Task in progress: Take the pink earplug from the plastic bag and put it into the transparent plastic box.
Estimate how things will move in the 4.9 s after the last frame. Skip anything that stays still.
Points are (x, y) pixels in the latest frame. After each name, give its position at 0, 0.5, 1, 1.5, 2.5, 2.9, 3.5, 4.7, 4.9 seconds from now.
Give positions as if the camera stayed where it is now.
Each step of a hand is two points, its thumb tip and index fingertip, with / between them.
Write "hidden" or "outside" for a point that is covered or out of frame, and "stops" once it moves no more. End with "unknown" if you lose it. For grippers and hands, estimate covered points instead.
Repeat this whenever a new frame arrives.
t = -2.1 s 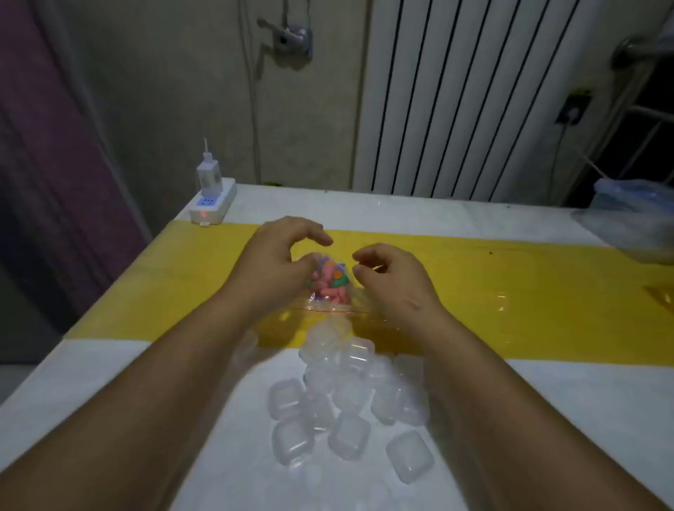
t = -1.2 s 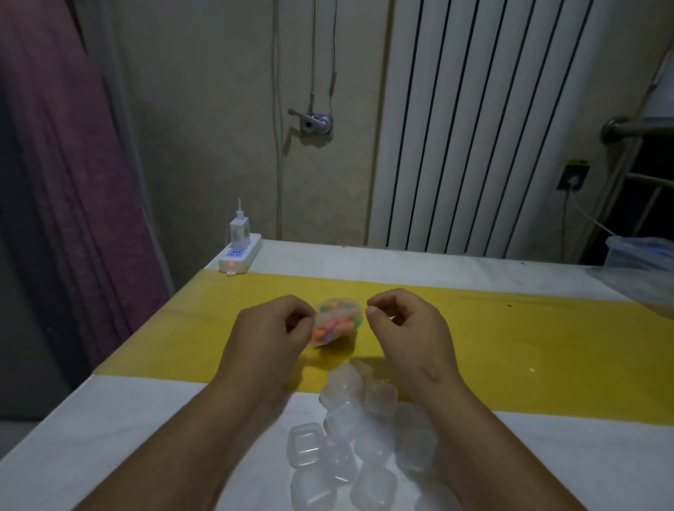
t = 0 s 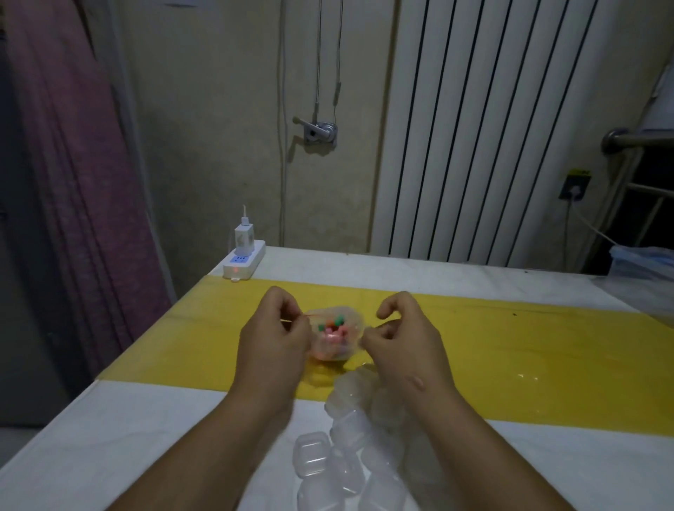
clear plastic bag of colorful earplugs: (335, 333) (341, 337) (343, 340) (338, 339) (332, 336) (339, 357) stops
pair of pink earplugs: hidden hidden hidden hidden (387, 332) (376, 331) (357, 332) stops
left hand: (302, 317)/(301, 316) (308, 321)/(319, 296) (333, 345)/(329, 328) (331, 343)/(330, 330) (302, 333)/(308, 333) (331, 330)/(347, 315) (340, 339)/(337, 333) (311, 379)/(305, 364) (294, 410)/(304, 379)
right hand: (368, 324)/(377, 320) (382, 330)/(371, 316) (374, 346)/(353, 346) (346, 352)/(349, 358) (374, 332)/(388, 330) (365, 327)/(388, 330) (371, 335)/(362, 327) (350, 331)/(361, 336) (354, 330)/(364, 335)

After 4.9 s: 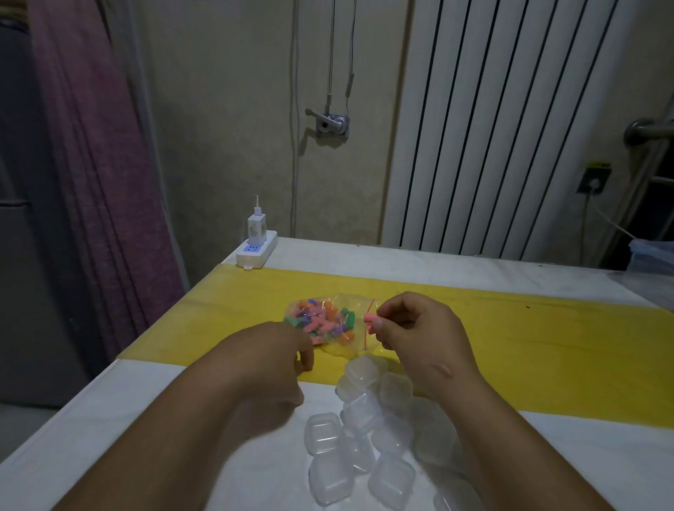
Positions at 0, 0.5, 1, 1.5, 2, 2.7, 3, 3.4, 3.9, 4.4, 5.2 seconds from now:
pair of pink earplugs: (372, 319) (375, 327) (362, 332) hidden hidden hidden (370, 323) (364, 328) (364, 334) (368, 324) (376, 308)
small transparent plastic box: hidden (339, 313) (343, 313) (344, 313) (349, 311) (355, 314) (347, 301) (347, 310) (350, 313) (350, 317) (336, 319)
left hand: (305, 392)/(315, 363) (342, 337)/(346, 297) (349, 335)/(340, 305) (352, 325)/(342, 311) (359, 321)/(349, 284) (356, 321)/(363, 286) (335, 309)/(340, 283) (346, 322)/(349, 297) (358, 325)/(352, 312) (354, 311)/(347, 306) (352, 337)/(349, 306)
right hand: (365, 315)/(375, 320) (390, 325)/(368, 320) (357, 309)/(352, 330) (353, 318)/(350, 325) (359, 319)/(355, 326) (370, 308)/(361, 317) (373, 308)/(361, 313) (364, 315)/(355, 323) (363, 316)/(353, 330) (362, 322)/(359, 336) (375, 306)/(375, 304)

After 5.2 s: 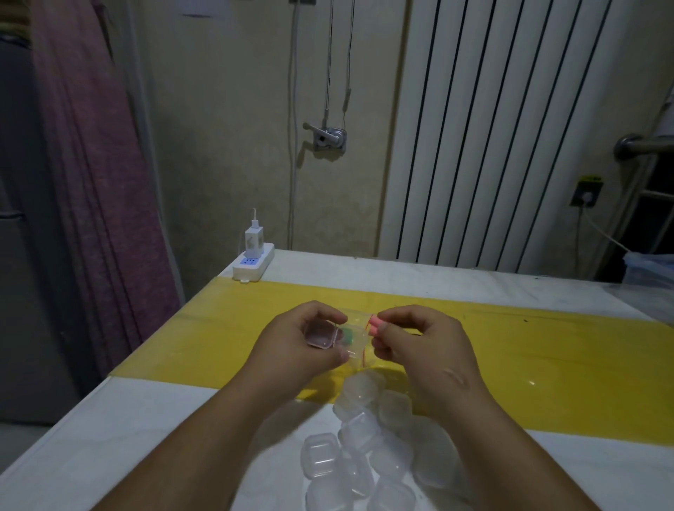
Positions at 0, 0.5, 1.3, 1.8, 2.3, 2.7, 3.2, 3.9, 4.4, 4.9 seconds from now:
clear plastic bag of colorful earplugs: (353, 346) (353, 346) (353, 346) (353, 346) (353, 346) (353, 346) (327, 338) (330, 331) (336, 323) (337, 322)
pair of pink earplugs: (374, 323) (355, 331) (355, 342) (357, 334) (359, 330) (319, 363) (312, 394) stops
small transparent plastic box: (334, 335) (336, 336) (342, 336) (357, 330) (359, 329) (319, 363) (312, 394) stops
left hand: (350, 354)/(347, 322) (361, 355)/(353, 327) (356, 357)/(352, 318) (357, 341)/(358, 313) (345, 324)/(349, 309) (312, 359)/(319, 364) (288, 341)/(294, 329) (311, 343)/(311, 306) (326, 334)/(328, 295) (334, 332)/(332, 297)
right hand: (373, 321)/(374, 320) (361, 326)/(362, 324) (354, 334)/(372, 325) (370, 318)/(356, 319) (356, 323)/(358, 328) (392, 316)/(377, 319) (389, 351)/(362, 341) (360, 342)/(351, 341) (339, 336)/(330, 319) (339, 336)/(332, 315)

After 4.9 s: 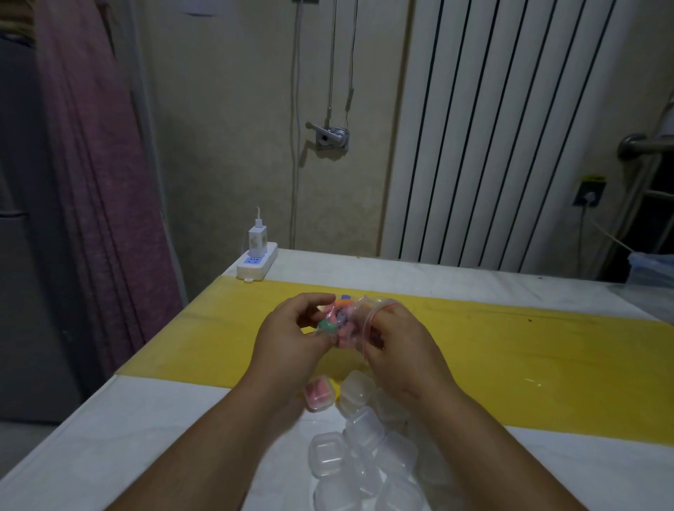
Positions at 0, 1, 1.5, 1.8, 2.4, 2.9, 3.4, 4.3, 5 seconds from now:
clear plastic bag of colorful earplugs: (344, 321) (343, 324) (344, 325) (337, 321) (350, 338) (358, 339) stops
pair of pink earplugs: hidden (351, 329) (351, 330) (360, 318) (371, 328) (359, 323) (365, 336) (392, 346) (384, 338)
small transparent plastic box: (357, 387) (357, 387) (357, 387) (357, 387) (357, 387) (357, 387) (357, 387) (360, 339) (362, 337)
left hand: (340, 332)/(338, 296) (335, 334)/(335, 295) (336, 336)/(335, 300) (322, 328)/(321, 299) (336, 326)/(349, 303) (361, 325)/(351, 323) (361, 330)/(357, 327) (359, 357)/(354, 335) (365, 343)/(361, 306)
right hand: (345, 335)/(338, 314) (354, 333)/(348, 322) (346, 334)/(345, 326) (363, 328)/(363, 329) (374, 332)/(365, 331) (372, 333)/(375, 334) (374, 340)/(373, 319) (398, 340)/(384, 345) (364, 342)/(362, 332)

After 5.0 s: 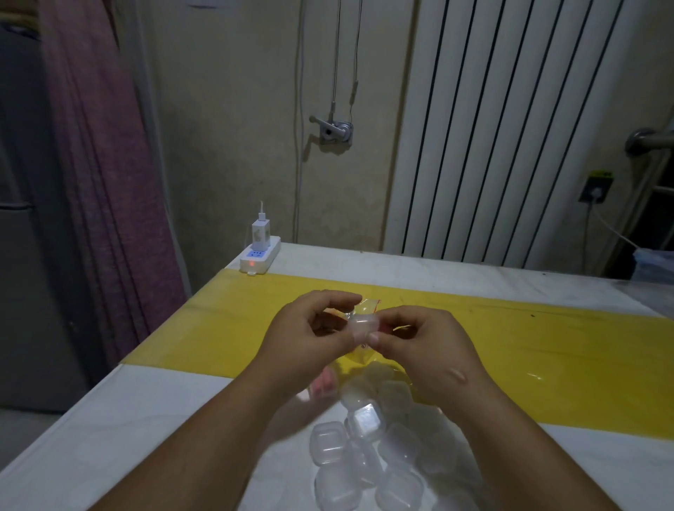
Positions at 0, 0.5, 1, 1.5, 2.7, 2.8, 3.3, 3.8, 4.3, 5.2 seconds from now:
pair of pink earplugs: (385, 330) (375, 345) (370, 349) hidden (362, 326) (361, 327) (365, 327) (363, 322) (360, 321) (360, 328)
small transparent plastic box: (363, 328) (358, 322) (356, 322) (360, 323) (341, 327) (341, 327) (360, 321) (364, 320) (361, 319) (360, 325)
left hand: (366, 334)/(363, 298) (357, 336)/(358, 312) (359, 328)/(355, 316) (333, 330)/(360, 305) (359, 345)/(360, 308) (359, 347)/(361, 310) (340, 319)/(361, 303) (355, 324)/(364, 300) (350, 323)/(362, 299) (357, 321)/(357, 304)
right hand: (365, 333)/(363, 324) (369, 319)/(360, 338) (363, 328)/(357, 341) (376, 320)/(367, 324) (366, 318)/(367, 318) (364, 319)/(366, 322) (365, 316)/(374, 312) (390, 299)/(365, 313) (375, 313)/(366, 315) (362, 318)/(360, 320)

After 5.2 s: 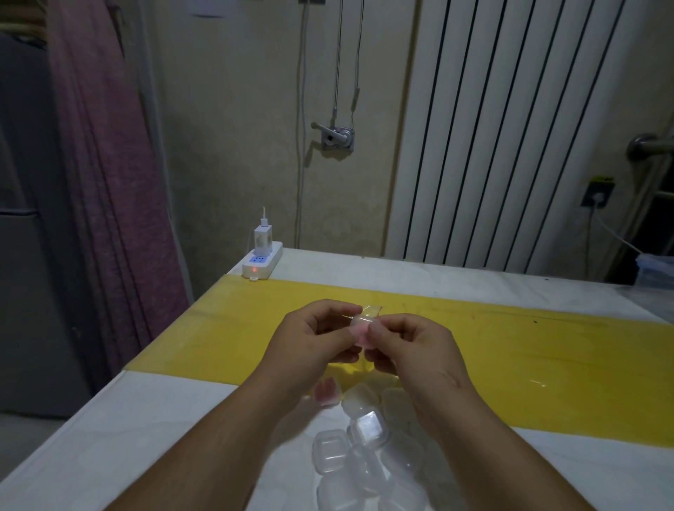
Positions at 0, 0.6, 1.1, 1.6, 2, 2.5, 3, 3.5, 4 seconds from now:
clear plastic bag of colorful earplugs: (362, 344) (362, 344) (338, 335) (329, 329) (323, 328) (321, 327) (319, 327) (356, 347) (336, 323)
pair of pink earplugs: (362, 335) (310, 372) (302, 380) (302, 380) (302, 380) (302, 380) (302, 380) hidden hidden
small transparent plastic box: (362, 332) (310, 372) (302, 379) (302, 379) (302, 379) (302, 379) (302, 379) hidden hidden
left hand: (360, 328)/(360, 310) (298, 355)/(313, 333) (308, 333)/(311, 328) (304, 332)/(310, 332) (305, 332)/(310, 332) (302, 333)/(309, 333) (301, 331)/(308, 332) (347, 324)/(357, 313) (343, 336)/(354, 334)
right hand: (365, 325)/(362, 327) (401, 325)/(394, 323) (382, 344)/(366, 332) (348, 331)/(341, 324) (351, 335)/(345, 336) (343, 337)/(334, 346) (334, 327)/(341, 334) (377, 334)/(380, 341) (382, 343)/(397, 336)

